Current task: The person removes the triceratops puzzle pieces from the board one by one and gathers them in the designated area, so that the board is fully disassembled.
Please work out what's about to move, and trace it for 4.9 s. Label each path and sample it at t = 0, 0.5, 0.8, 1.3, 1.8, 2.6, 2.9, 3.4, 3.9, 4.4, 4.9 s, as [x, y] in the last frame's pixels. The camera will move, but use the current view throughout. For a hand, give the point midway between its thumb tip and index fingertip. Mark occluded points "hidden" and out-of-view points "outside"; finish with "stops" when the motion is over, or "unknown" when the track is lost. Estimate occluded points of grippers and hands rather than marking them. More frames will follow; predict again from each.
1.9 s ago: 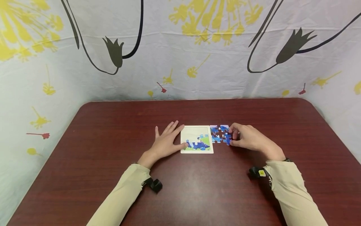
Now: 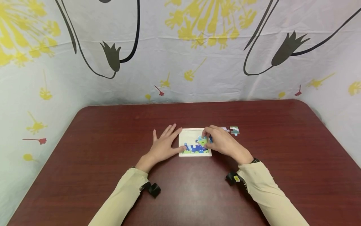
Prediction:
light blue and green puzzle piece: [202, 141] [203, 140] [221, 132] [239, 135] [238, 139] stops
right hand: [207, 142] [209, 140] [230, 134] [246, 137] [245, 140] [245, 141] [244, 141] [244, 141] [244, 141] [244, 140] [241, 136]

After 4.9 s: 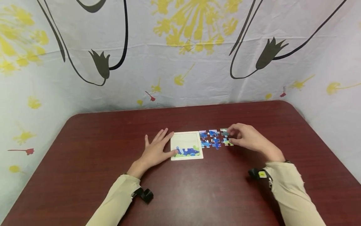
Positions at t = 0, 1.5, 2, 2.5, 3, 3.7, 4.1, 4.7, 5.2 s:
corner puzzle piece with blue foot and grass: [179, 152] [179, 152] [178, 153] [178, 153] [178, 152] [176, 152] [178, 150] [207, 147] [207, 154]
right hand: [231, 137] [183, 154] [183, 154] [183, 154] [183, 154] [182, 152] [184, 150] [213, 149] [213, 156]

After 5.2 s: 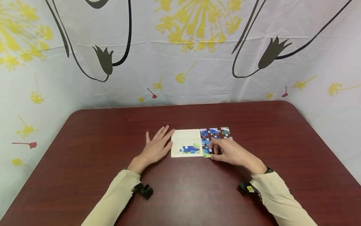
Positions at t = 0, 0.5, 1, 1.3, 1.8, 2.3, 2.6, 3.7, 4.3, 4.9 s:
right hand: [213, 154] [212, 154] [212, 153] [213, 153] [213, 154] [211, 154] [198, 151] [193, 151] stops

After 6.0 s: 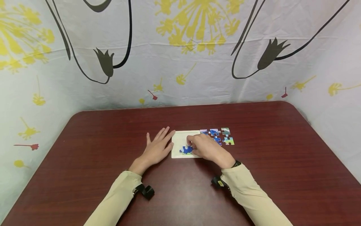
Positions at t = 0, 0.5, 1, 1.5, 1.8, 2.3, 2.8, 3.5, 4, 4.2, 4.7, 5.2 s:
dark blue puzzle piece with grass edge: [187, 150] [187, 150] [190, 146] [212, 144] [218, 149] [221, 152] stops
right hand: [194, 149] [194, 149] [198, 146] [221, 143] [227, 148] [229, 151] [228, 152] [229, 152] [225, 150] [218, 147] [202, 148] [201, 152]

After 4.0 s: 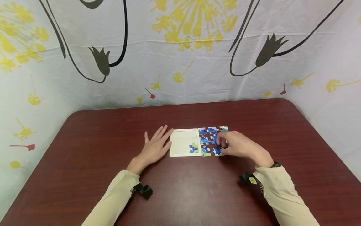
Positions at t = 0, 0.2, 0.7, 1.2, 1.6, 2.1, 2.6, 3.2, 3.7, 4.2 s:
corner puzzle piece with blue tail and green bush: [194, 148] [194, 148] [194, 148] [194, 149] [193, 148] [194, 148] [194, 148] [200, 141] [225, 140] [231, 147]
right hand: [224, 148] [216, 145] [200, 146] [199, 151] [199, 150] [199, 150] [199, 150] [207, 144] [230, 142] [237, 149]

